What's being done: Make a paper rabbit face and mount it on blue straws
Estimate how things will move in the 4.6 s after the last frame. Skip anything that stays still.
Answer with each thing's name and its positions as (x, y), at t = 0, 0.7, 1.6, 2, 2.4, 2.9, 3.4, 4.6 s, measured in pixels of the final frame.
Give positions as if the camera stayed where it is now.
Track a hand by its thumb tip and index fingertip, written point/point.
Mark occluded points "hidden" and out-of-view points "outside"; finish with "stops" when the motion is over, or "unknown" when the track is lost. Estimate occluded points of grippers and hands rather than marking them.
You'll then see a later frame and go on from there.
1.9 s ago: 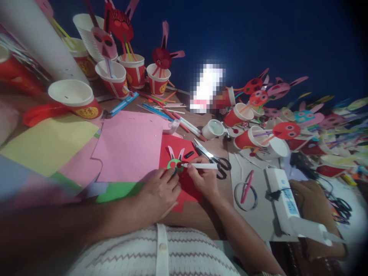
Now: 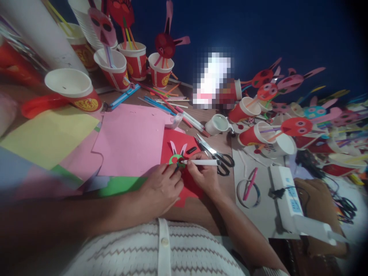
white marker pen: (201, 162) (202, 161) (201, 161) (203, 160) (208, 161) (228, 156) (222, 155) (199, 163)
right hand: (189, 161)/(189, 163) (191, 160)/(191, 163) (189, 160)/(190, 162) (191, 160)/(191, 163) (195, 158)/(196, 161) (213, 150)/(215, 150) (208, 150)/(210, 150) (187, 160)/(188, 163)

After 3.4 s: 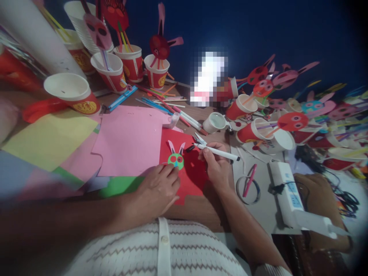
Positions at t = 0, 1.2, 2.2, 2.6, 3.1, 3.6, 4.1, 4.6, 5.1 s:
white marker pen: (219, 152) (197, 161) (194, 162) (194, 162) (193, 161) (194, 160) (195, 161) (196, 162) (210, 160)
right hand: (205, 148)/(207, 148) (184, 158)/(186, 161) (181, 159)/(183, 163) (180, 160)/(182, 163) (180, 159)/(182, 162) (182, 158)/(183, 161) (183, 158)/(185, 162) (185, 159)/(187, 164) (194, 156)/(195, 158)

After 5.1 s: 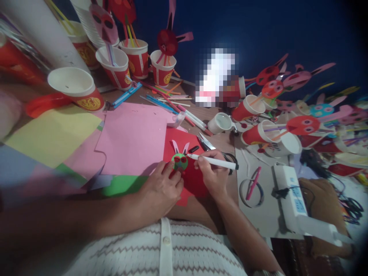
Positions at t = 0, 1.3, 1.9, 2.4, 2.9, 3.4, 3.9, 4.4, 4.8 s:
white marker pen: (215, 162) (204, 162) (204, 161) (200, 163) stops
right hand: (198, 157)/(200, 159) (190, 159)/(192, 161) (190, 159)/(191, 160) (186, 162)/(187, 163) stops

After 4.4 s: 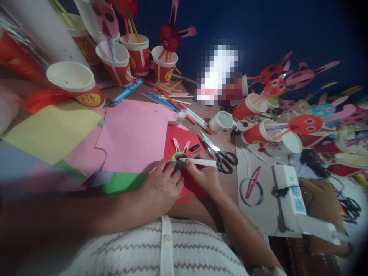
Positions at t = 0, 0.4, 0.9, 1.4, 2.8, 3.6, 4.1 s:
white marker pen: (200, 162) (199, 161) (199, 160) (200, 161) (237, 145) (227, 147) (225, 146)
right hand: (187, 160)/(188, 163) (186, 160)/(187, 162) (186, 158)/(187, 160) (187, 160)/(188, 163) (225, 139)/(225, 140) (216, 142)/(214, 144) (215, 143)/(213, 145)

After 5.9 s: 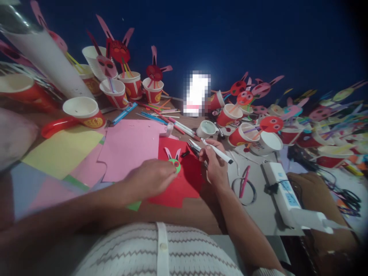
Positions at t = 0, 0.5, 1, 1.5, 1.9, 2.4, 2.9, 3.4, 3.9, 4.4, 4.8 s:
white marker pen: (217, 151) (219, 152) (217, 155) (197, 165) (193, 165) (188, 165) stops
black marker cap: (185, 154) (183, 152) (181, 149) (157, 150) (154, 150) (158, 154) (161, 154) (164, 157) (164, 156) (165, 158) (166, 161)
left hand: (175, 173)/(171, 178) (190, 155)/(189, 154) (182, 151)/(180, 153) (160, 156)/(160, 149) (158, 154)/(156, 150) (158, 151)/(154, 152) (156, 153)/(155, 153) (161, 156)/(159, 156) (162, 156)/(159, 157) (164, 159)/(160, 156) (167, 161)/(165, 156)
right hand: (208, 145)/(206, 143) (210, 147)/(209, 145) (213, 149)/(206, 147) (192, 162)/(188, 161) unknown

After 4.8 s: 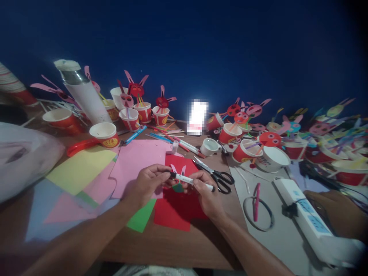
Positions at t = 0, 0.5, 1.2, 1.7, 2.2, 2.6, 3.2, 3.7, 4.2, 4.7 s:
white marker pen: (194, 182) (194, 184) (205, 172) (195, 163) stops
black marker cap: (173, 176) (174, 180) (193, 157) (188, 156) stops
left hand: (173, 175)/(171, 171) (175, 179)/(171, 180) (158, 160)/(159, 163) (162, 164)/(162, 169) (168, 174)/(168, 174) (168, 176)/(170, 173) (170, 178)/(172, 175) (176, 182)/(173, 185) (171, 180)/(172, 184) (174, 177)/(173, 180)
right hand: (193, 179)/(191, 180) (193, 180)/(192, 184) (201, 178)/(197, 166) (195, 182)/(193, 168) (179, 186)/(187, 180) (180, 187)/(186, 180) (180, 189)/(186, 180) (181, 188)/(186, 181) (182, 187)/(185, 181) (185, 182)/(186, 177)

